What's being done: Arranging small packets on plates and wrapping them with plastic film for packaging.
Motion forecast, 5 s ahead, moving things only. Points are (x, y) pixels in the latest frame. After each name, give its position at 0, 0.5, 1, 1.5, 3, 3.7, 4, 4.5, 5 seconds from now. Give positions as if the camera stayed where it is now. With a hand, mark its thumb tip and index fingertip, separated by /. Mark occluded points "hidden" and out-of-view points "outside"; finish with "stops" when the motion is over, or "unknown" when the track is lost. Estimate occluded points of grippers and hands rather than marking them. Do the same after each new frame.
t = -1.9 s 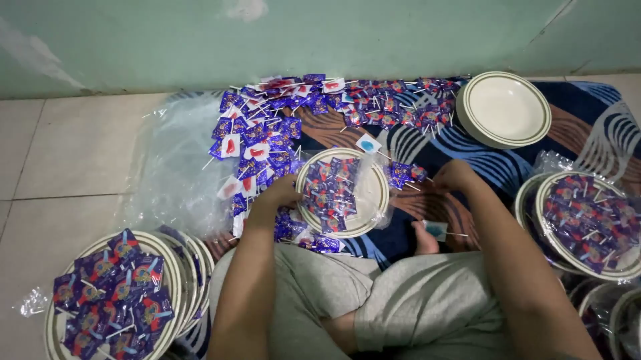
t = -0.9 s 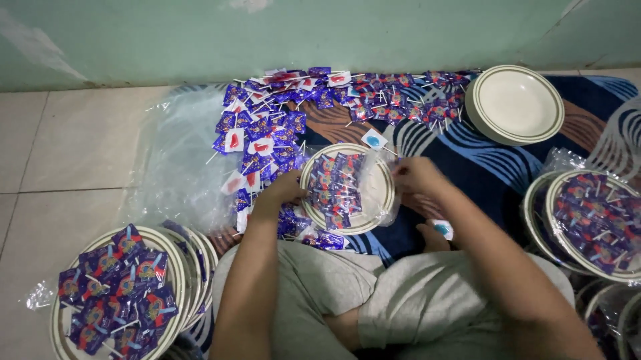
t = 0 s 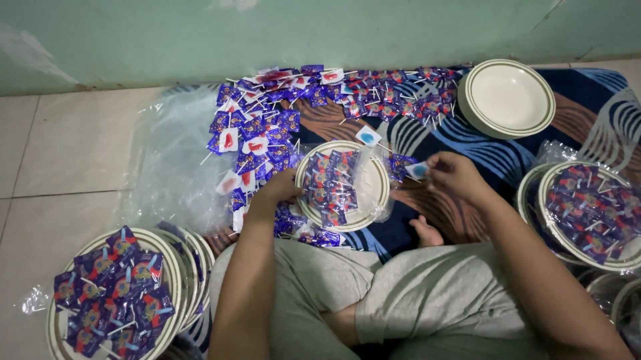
blue lollipop in purple and white packet: (418, 171) (395, 182) (356, 200) (344, 206) hidden hidden hidden hidden hidden
blue lollipop in purple and white packet: (368, 136) (368, 136) (368, 136) (368, 136) (355, 183) hidden hidden hidden hidden
purple lollipop packet: hidden hidden hidden hidden hidden hidden hidden (404, 130) (380, 164)
right hand: (427, 181)/(423, 172) (388, 194)/(389, 170) (367, 198)/(360, 194) (366, 181)/(360, 180) (366, 186)/(366, 181) (383, 137)/(380, 134) (344, 127)/(339, 103) (405, 130)/(407, 126) (388, 162)/(390, 158)

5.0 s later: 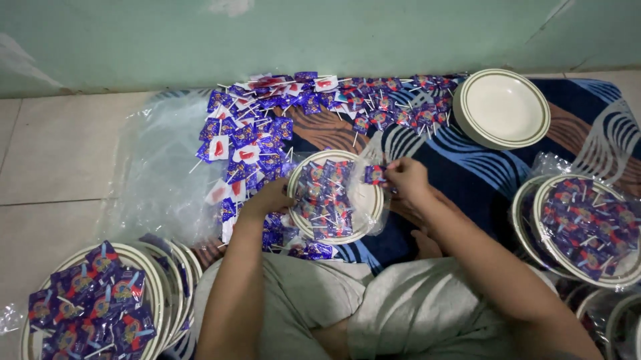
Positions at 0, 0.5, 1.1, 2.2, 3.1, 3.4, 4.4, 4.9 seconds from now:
purple lollipop packet: (361, 124) (361, 124) (361, 123) (358, 187) hidden hidden hidden hidden
purple lollipop packet: hidden hidden hidden (402, 125) (401, 120) (400, 142) (362, 188) hidden
right hand: (383, 173)/(385, 169) (366, 178)/(363, 172) (368, 129)/(362, 123) (362, 199)/(357, 189) (400, 137)/(391, 121) (398, 159)/(393, 142) (362, 199)/(361, 193) (405, 141)/(405, 132)

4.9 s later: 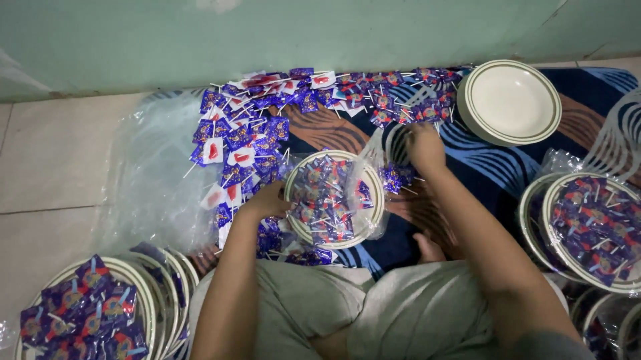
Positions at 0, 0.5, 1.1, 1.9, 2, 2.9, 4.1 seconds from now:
purple lollipop packet: hidden (435, 132) (427, 162) (364, 189) (362, 190) hidden hidden
purple lollipop packet: hidden hidden hidden (423, 127) (423, 127) (423, 127) (426, 159)
right hand: (408, 137)/(408, 127) (429, 143)/(432, 147) (423, 164)/(430, 153) (370, 200)/(366, 196) (369, 201)/(365, 198) (418, 144)/(415, 138) (429, 156)/(437, 150)

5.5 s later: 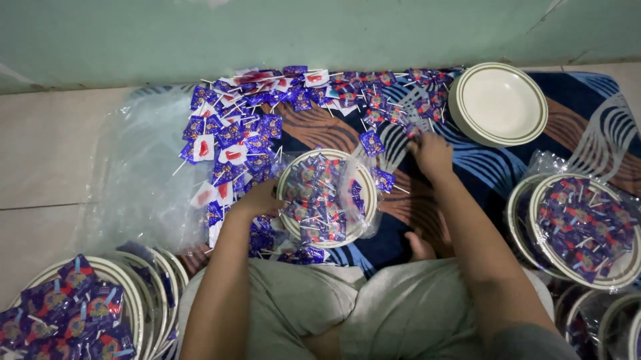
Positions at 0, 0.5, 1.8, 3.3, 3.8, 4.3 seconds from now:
purple lollipop packet: (413, 134) (406, 158) hidden hidden hidden hidden
purple lollipop packet: hidden hidden hidden (386, 196) (359, 196) hidden
right hand: (407, 143)/(420, 145) (402, 154)/(403, 148) (388, 142)/(383, 137) (391, 193)/(391, 187) (359, 210)/(355, 207) (379, 145)/(377, 140)

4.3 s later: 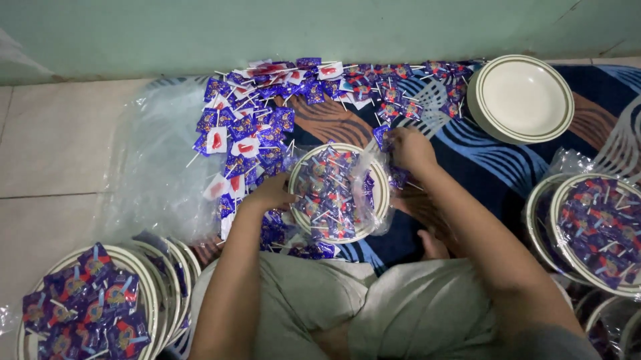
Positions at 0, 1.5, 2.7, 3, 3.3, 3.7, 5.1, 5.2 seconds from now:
purple lollipop packet: (412, 109) (369, 177) hidden hidden hidden hidden hidden hidden
purple lollipop packet: hidden (387, 110) (405, 118) (423, 166) (386, 205) (385, 205) (366, 201) (365, 201)
right hand: (393, 139)/(390, 134) (369, 169)/(376, 160) (402, 122)/(406, 123) (431, 160)/(425, 154) (386, 198)/(381, 191) (386, 199)/(382, 192) (374, 199)/(367, 196) (373, 200)/(367, 195)

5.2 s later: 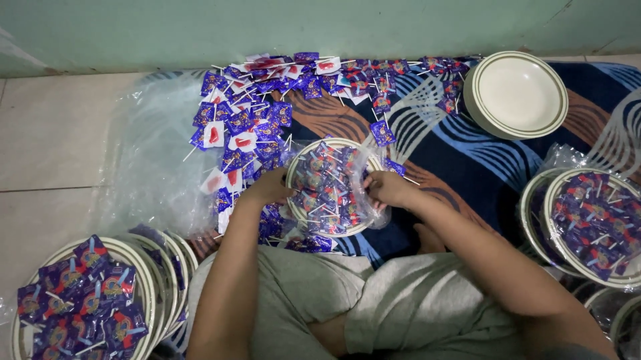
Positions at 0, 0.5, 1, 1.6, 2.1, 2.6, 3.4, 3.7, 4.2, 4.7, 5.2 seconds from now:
purple lollipop packet: (382, 103) (382, 103) (397, 93) (361, 179) hidden hidden hidden hidden hidden hidden hidden
purple lollipop packet: hidden hidden hidden hidden hidden hidden (411, 159) (370, 172) hidden hidden hidden
purple lollipop packet: hidden hidden hidden hidden hidden hidden (398, 121) (398, 121) (398, 121) (395, 128) (368, 185)
right hand: (371, 195)/(364, 190) (396, 114)/(397, 115) (392, 110)/(397, 104) (360, 188)/(361, 185) (386, 124)/(388, 124) (348, 109)/(351, 88) (423, 152)/(415, 149) (380, 176)/(371, 170) (389, 153)/(387, 150) (409, 142)/(410, 142) (383, 183)/(378, 181)

